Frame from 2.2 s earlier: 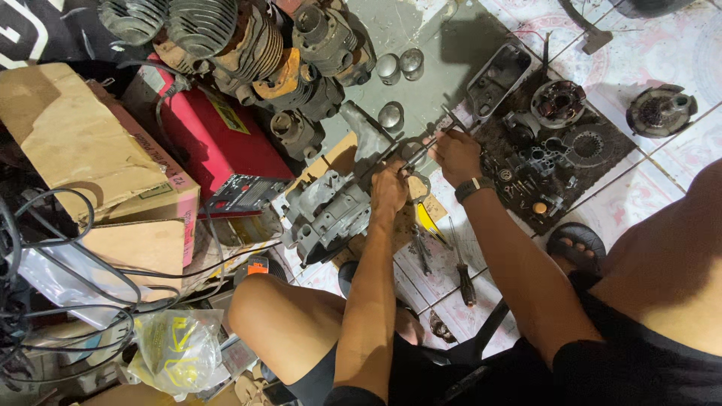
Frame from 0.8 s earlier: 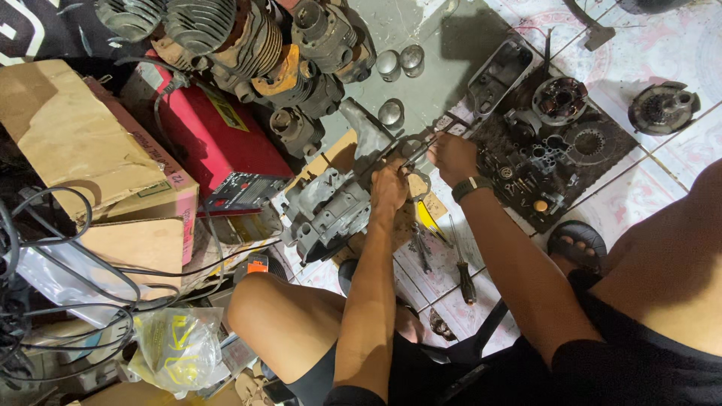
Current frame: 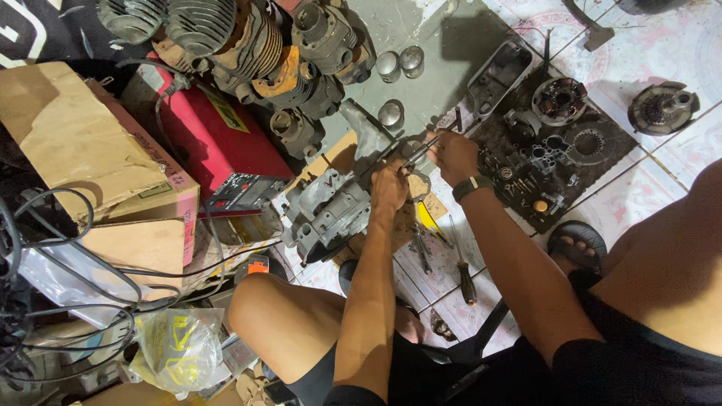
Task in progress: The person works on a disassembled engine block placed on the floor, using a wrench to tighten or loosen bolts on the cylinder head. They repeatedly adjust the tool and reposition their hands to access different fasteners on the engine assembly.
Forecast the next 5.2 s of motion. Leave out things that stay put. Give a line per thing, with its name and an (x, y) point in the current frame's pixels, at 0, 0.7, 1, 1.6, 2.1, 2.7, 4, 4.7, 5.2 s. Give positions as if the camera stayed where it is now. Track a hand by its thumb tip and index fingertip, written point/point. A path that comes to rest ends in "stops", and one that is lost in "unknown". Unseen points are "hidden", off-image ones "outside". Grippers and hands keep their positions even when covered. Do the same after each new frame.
right hand: (430, 161)/(430, 153) (439, 152)/(438, 150) (426, 155)/(430, 145) (435, 153)/(437, 146) (433, 150)/(432, 141) (442, 145)/(437, 134) (434, 151)/(440, 138) (441, 141)/(439, 131) (442, 129)/(442, 128)

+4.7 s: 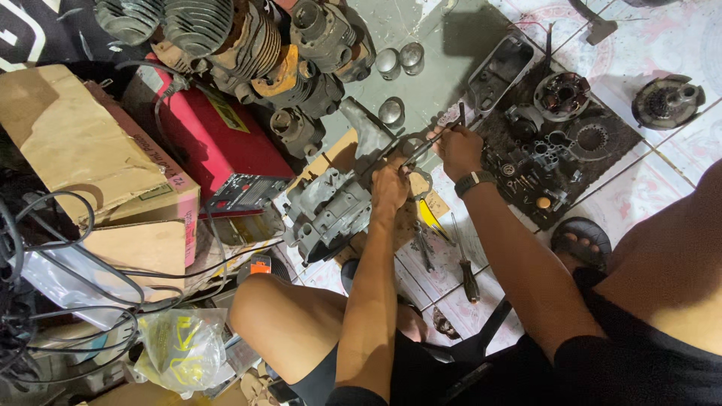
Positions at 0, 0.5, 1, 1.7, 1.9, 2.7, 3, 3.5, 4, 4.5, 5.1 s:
T-handle socket wrench: (426, 143) (427, 143) (426, 143) (426, 144) (427, 145) (429, 144) (428, 146) (437, 145) (449, 150) (453, 164) (423, 187)
left hand: (407, 161)/(405, 173) (407, 162)/(405, 172) (406, 162)/(404, 172) (409, 163)/(407, 173) (411, 163)/(406, 173) (406, 163)/(404, 171) (412, 163)/(408, 172) (412, 171)/(414, 166) (404, 166)/(431, 144) (405, 179)/(449, 159) (387, 198)/(432, 175)
right hand: (443, 139)/(441, 128) (444, 127)/(443, 126) (435, 132)/(436, 123) (432, 146)/(432, 129) (435, 135)/(436, 121) (439, 131)/(439, 118) (448, 134)/(444, 125) (447, 143)/(457, 154) (462, 139)/(460, 129) (468, 177)/(460, 172) (433, 197)/(429, 192)

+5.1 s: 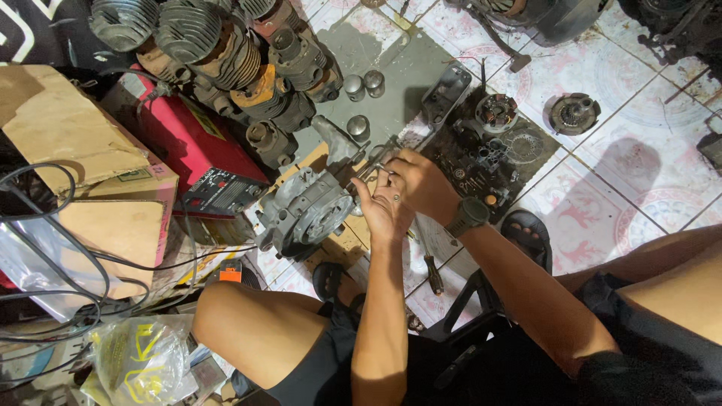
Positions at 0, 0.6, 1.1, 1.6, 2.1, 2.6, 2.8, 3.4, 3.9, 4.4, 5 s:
T-handle socket wrench: (384, 169) (382, 172) (389, 181) (398, 171) (397, 166) (397, 168) (397, 173) (412, 181) (416, 199) (420, 226) (415, 223)
left hand: (353, 183)/(390, 162) (343, 183)/(377, 152) (349, 182)/(383, 162) (361, 167)/(389, 153) (360, 160)/(388, 151) (361, 164)/(389, 157) (360, 171)/(388, 162) (379, 174)/(403, 169) (384, 178)/(402, 184) (384, 240)/(377, 244) (383, 245)/(382, 253)
right hand: (391, 175)/(388, 170) (396, 198)/(392, 196) (450, 120)/(447, 121) (462, 128)/(467, 131) (440, 143)/(439, 147) (427, 152)/(424, 150) (423, 148)/(421, 146) (431, 155)/(426, 161) (410, 206)/(416, 199) (418, 233)/(425, 235) (419, 234)/(423, 234)

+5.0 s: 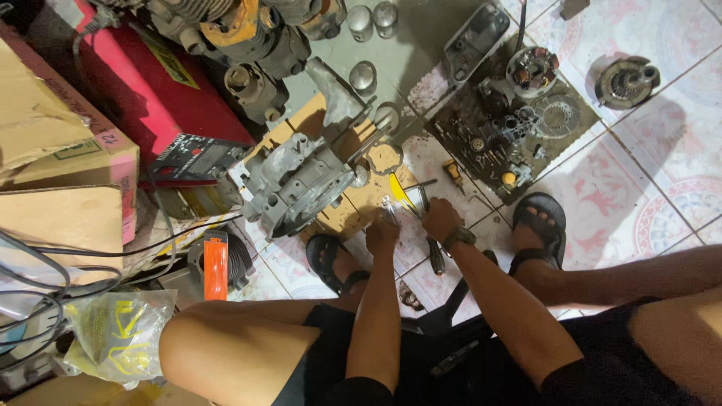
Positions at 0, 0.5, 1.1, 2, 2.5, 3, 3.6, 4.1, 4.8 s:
silver combination spanner: (389, 211) (399, 190) (421, 110) (374, 96) (367, 107) (366, 109) (373, 112) (382, 119) (399, 106)
left hand: (387, 221)/(385, 227) (399, 200)/(398, 197) (348, 139)/(346, 138) (342, 152)/(332, 169) (338, 158)/(330, 168) (326, 158)/(327, 168) (321, 157)/(326, 169) stops
right hand: (427, 212)/(432, 212) (404, 174)/(412, 173) (431, 97)/(431, 100) (383, 81)/(386, 83) (374, 93)/(384, 99) (373, 109)/(380, 109) (383, 116)/(381, 112) (395, 128)/(391, 126) (409, 119)/(407, 117)

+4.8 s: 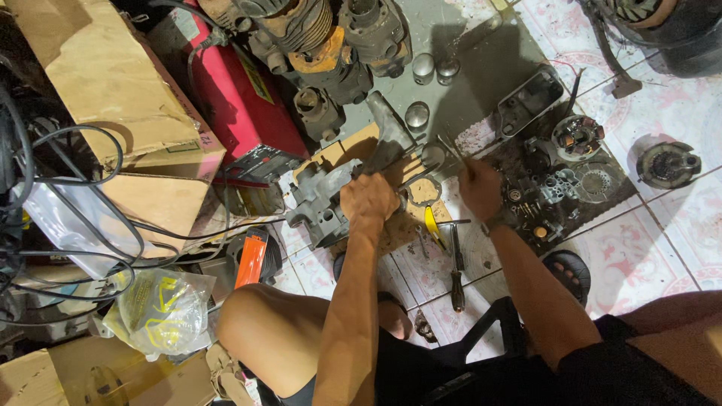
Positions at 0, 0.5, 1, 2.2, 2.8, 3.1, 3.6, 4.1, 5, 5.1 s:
silver combination spanner: (452, 151) (425, 140) (415, 135) (429, 157) (437, 140) (427, 130) (418, 135) (436, 145) (440, 168) (439, 166)
right hand: (460, 164)/(458, 161) (435, 127)/(443, 135) (410, 117)/(417, 112) (441, 162)/(436, 160) (447, 136)/(447, 134) (429, 112)/(431, 113) (421, 114)/(428, 117) (444, 147)/(446, 153) (448, 179)/(460, 187) (448, 184)/(457, 190)

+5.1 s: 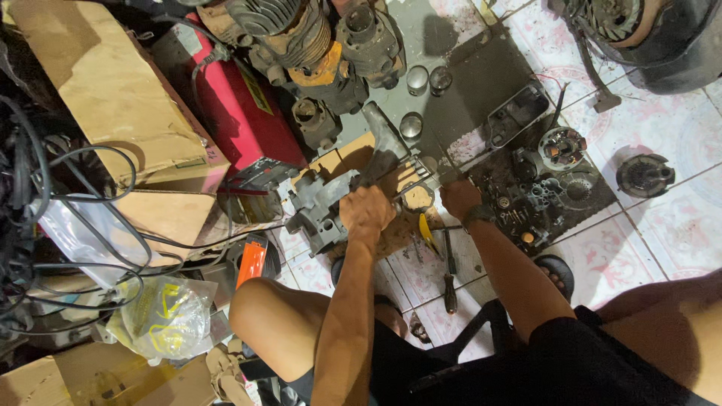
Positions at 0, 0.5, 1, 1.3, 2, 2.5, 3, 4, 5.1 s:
silver combination spanner: (432, 174) (438, 172) (429, 147) (418, 150) (411, 149) (410, 150) (408, 151) (430, 169) (417, 144)
right hand: (441, 191)/(449, 196) (445, 189)/(453, 199) (444, 136)/(446, 147) (422, 131)/(430, 137) (402, 127)/(412, 124) (396, 123)/(401, 123) (400, 138)/(410, 134) (436, 184)/(442, 187) (418, 124)/(428, 131)

